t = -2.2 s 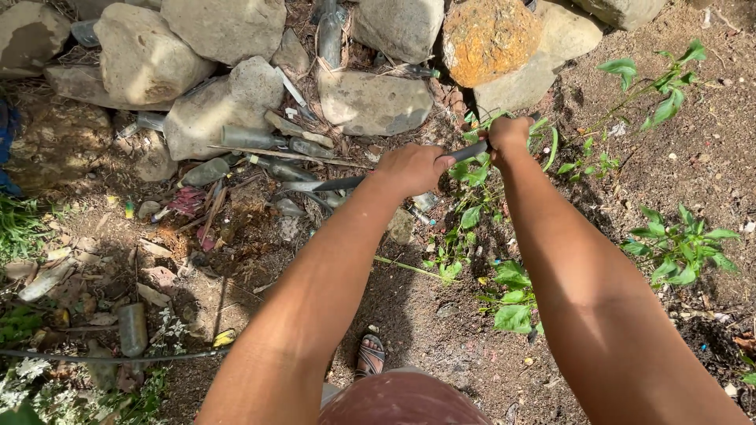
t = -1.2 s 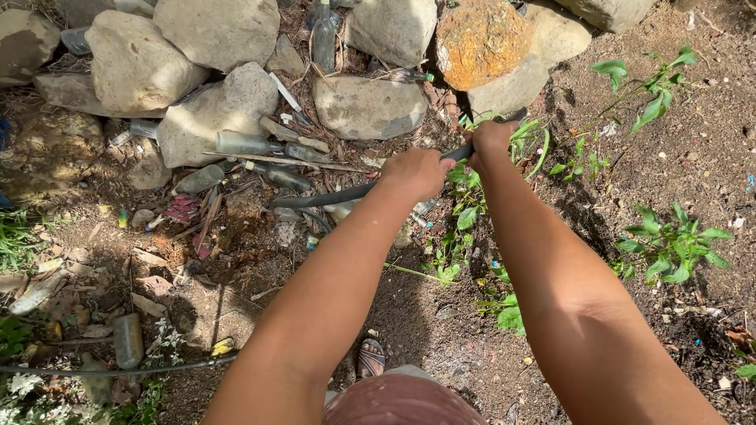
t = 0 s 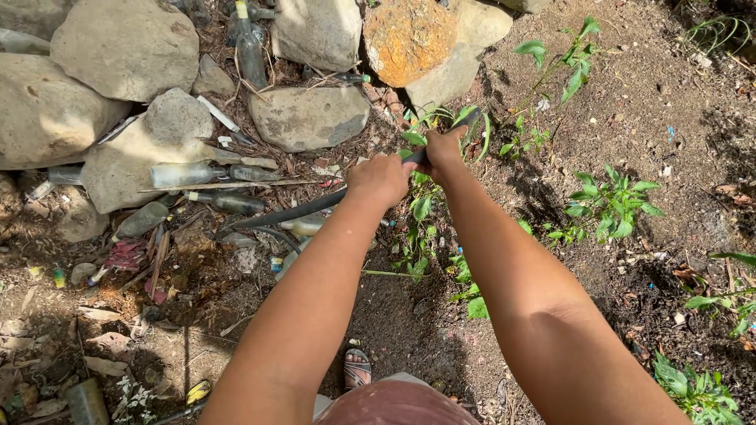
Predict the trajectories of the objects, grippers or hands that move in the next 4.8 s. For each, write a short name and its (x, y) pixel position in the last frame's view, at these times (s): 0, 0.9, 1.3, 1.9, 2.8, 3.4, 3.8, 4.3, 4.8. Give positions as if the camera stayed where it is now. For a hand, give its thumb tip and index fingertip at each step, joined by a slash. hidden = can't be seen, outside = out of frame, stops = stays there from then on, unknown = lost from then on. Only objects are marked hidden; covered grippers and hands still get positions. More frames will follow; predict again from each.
black garden hose: (410, 161) (383, 160) (369, 166) (380, 177) (387, 179) (382, 178) (375, 179) (382, 184) (414, 186)
left hand: (412, 164)/(392, 174) (380, 164)/(365, 174) (362, 172)/(347, 181) (373, 183)/(357, 190) (381, 186)/(362, 193) (375, 184)/(359, 193) (372, 186)/(355, 195) (383, 191)/(364, 201) (415, 191)/(394, 200)
right hand: (430, 131)/(468, 129) (395, 137)/(432, 132) (381, 144)/(420, 139) (395, 156)/(434, 151) (399, 158)/(436, 148) (394, 159)/(431, 150) (388, 159)/(425, 151) (389, 164)/(433, 156) (420, 167)/(464, 162)

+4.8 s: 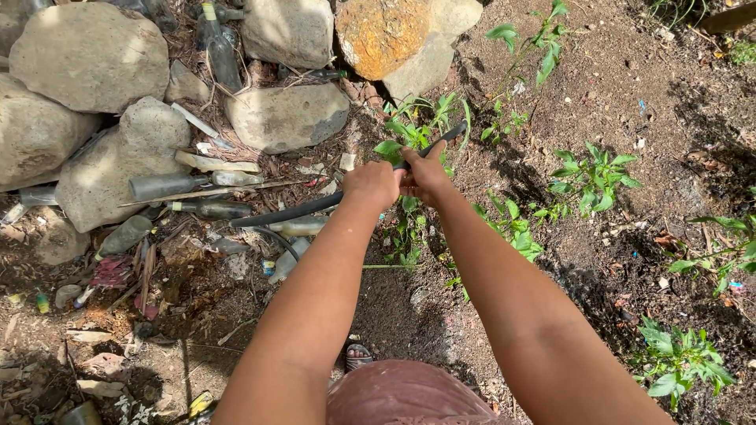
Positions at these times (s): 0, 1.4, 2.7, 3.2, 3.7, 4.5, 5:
black garden hose: (400, 168) (159, 122) (18, 314) outside outside outside outside
left hand: (402, 171)/(382, 183) (162, 142)/(152, 145) outside outside outside outside outside
right hand: (405, 149)/(447, 141) (150, 4)/outside outside outside outside outside outside

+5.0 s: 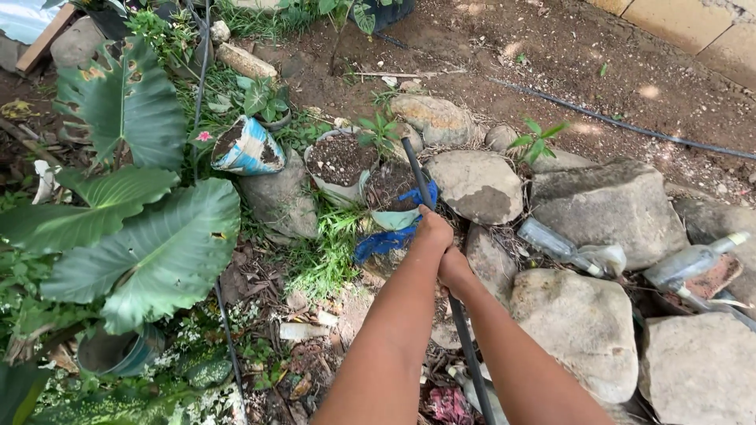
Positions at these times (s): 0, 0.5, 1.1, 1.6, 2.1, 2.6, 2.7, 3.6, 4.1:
black garden hose: (455, 307) (438, 296) (447, 230) (466, 241) (467, 245) (453, 234) (448, 229) (433, 218) (423, 231)
left hand: (441, 223)/(415, 205) (423, 224)/(400, 207) (436, 184)/(399, 154) (451, 189)/(424, 153) (454, 206)/(430, 168) (447, 202)/(418, 173) (438, 189)/(410, 164) (418, 171)/(399, 152) (408, 191)/(390, 168)
right hand: (427, 248)/(431, 264) (415, 245)/(420, 259) (452, 242)/(451, 271) (476, 247)/(470, 273) (476, 252)/(472, 279) (457, 237)/(457, 262) (454, 234)/(454, 260) (441, 234)/(440, 259) (431, 244)/(433, 273)

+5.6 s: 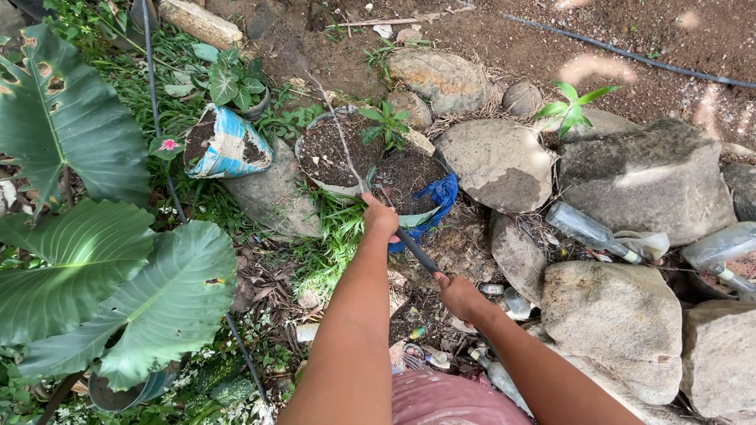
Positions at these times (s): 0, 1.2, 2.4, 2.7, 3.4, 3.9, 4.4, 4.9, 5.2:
black garden hose: (423, 257) (425, 263) (419, 259) (415, 239) (408, 220) (420, 221) (425, 201) (433, 199) (445, 200)
left hand: (393, 210)/(360, 194) (393, 222)/(363, 200) (390, 214)/(368, 202) (382, 193)/(353, 177) (372, 177)/(344, 161) (386, 175)/(356, 156) (388, 152)/(358, 133) (396, 153)/(363, 133) (408, 151)/(381, 134)
right hand: (436, 271)/(447, 297) (440, 278)/(450, 303) (434, 274)/(446, 302) (429, 252)/(441, 278) (424, 235)/(434, 257) (433, 237)/(440, 246) (439, 217)/(447, 229) (451, 216)/(456, 231) (461, 216)/(465, 232)

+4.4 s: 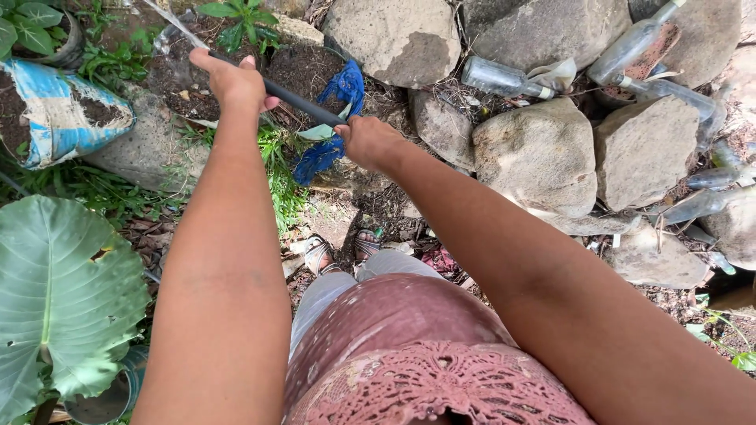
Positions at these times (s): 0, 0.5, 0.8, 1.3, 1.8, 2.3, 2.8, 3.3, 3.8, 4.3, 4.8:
black garden hose: (317, 112) (325, 107) (339, 103) (360, 112) (358, 116) (358, 120) (358, 121) (289, 116) (164, 130) (182, 137) (182, 109)
left hand: (247, 63)/(198, 49) (259, 62)/(203, 46) (273, 54)/(229, 40) (306, 72)/(255, 57) (299, 72)/(243, 59) (300, 78)/(251, 62) (301, 82)/(246, 68) (213, 71)/(233, 81) (47, 91)/(83, 98) outside/(4, 71) outside/(17, 42)
right hand: (336, 126)/(353, 136) (348, 121)/(362, 135) (360, 117)/(373, 132) (380, 123)/(396, 143) (380, 129)/(397, 148) (379, 134)/(396, 154) (380, 138)/(399, 157) (305, 126)/(331, 138) (160, 140)/(212, 153) (77, 116)/(113, 117) (52, 74)/(91, 92)

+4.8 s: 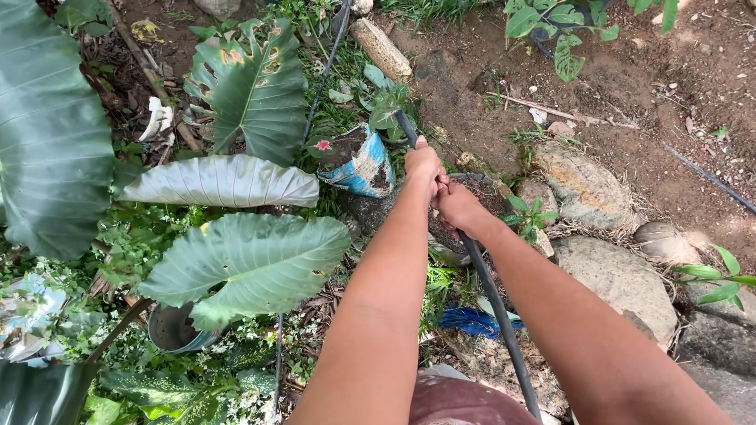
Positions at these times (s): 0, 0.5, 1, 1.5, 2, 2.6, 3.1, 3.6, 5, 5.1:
black garden hose: (470, 246) (465, 244) (470, 232) (509, 209) (515, 201) (551, 200) (555, 202) (539, 188) (573, 107) (586, 89)
left hand: (418, 136)/(430, 155) (413, 130)/(426, 151) (416, 106)/(427, 126) (477, 115)/(447, 94) (480, 128)/(494, 128) (520, 117)/(542, 127) (522, 120)/(544, 129) (504, 96)/(522, 114) (566, 45)/(569, 67) (580, 27)/(584, 48)
right hand: (436, 184)/(436, 200) (432, 179)/(438, 199) (436, 164)/(439, 182) (474, 136)/(479, 149) (486, 126)/(488, 160) (527, 124)/(523, 150) (532, 128)/(524, 142) (509, 109)/(501, 123) (562, 42)/(566, 54) (576, 31)/(580, 39)

